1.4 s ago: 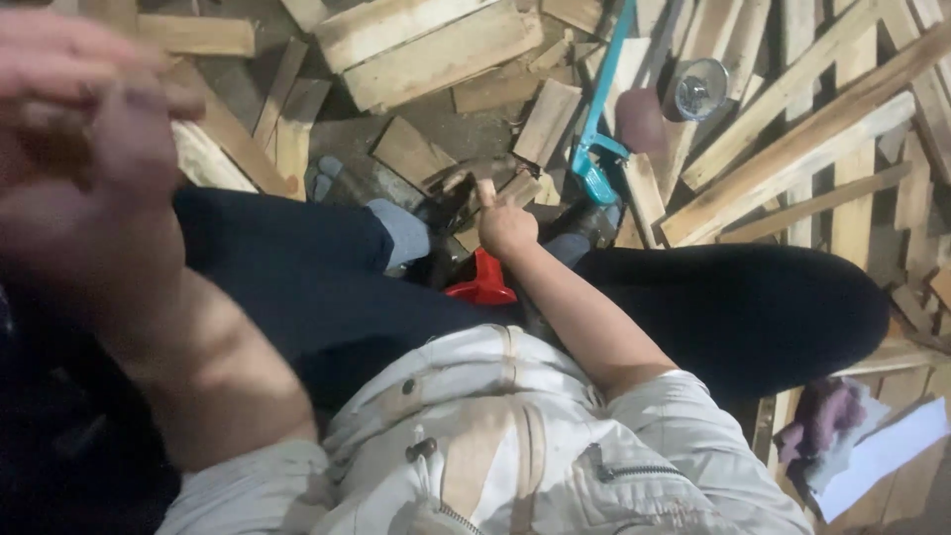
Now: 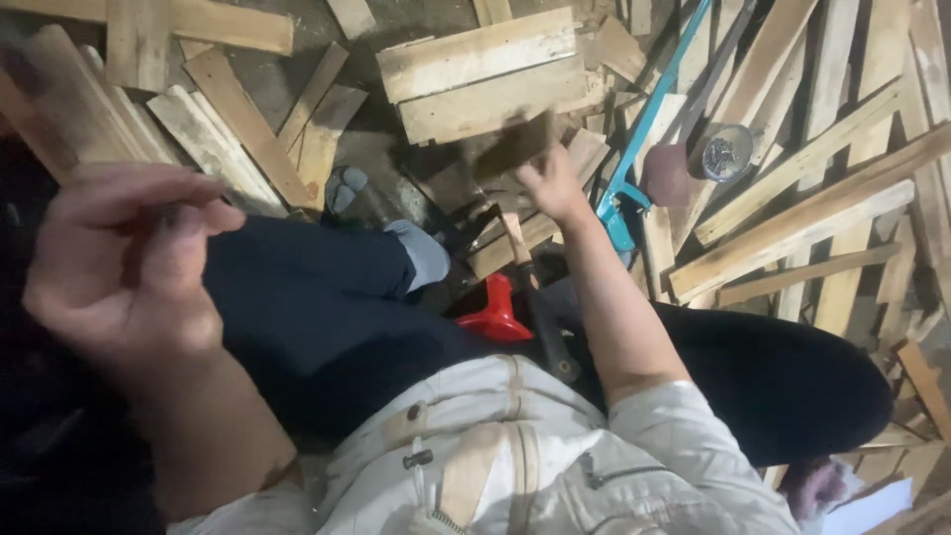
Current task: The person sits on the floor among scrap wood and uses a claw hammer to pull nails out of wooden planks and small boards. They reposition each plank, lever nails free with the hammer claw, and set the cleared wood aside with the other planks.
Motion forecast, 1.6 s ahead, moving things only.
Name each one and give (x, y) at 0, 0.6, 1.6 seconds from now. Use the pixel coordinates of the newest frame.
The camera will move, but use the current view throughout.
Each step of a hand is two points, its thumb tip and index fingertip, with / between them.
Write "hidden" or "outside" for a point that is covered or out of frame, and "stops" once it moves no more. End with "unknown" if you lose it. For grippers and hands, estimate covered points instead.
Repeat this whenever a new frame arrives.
short brown wooden plank: (513, 146) (541, 160) (606, 97)
left hand: (190, 202)/(175, 185) (210, 213)/(204, 198) (261, 231)/(236, 217)
right hand: (518, 168)/(515, 143) (567, 167)/(555, 126) (583, 117)/(593, 136)

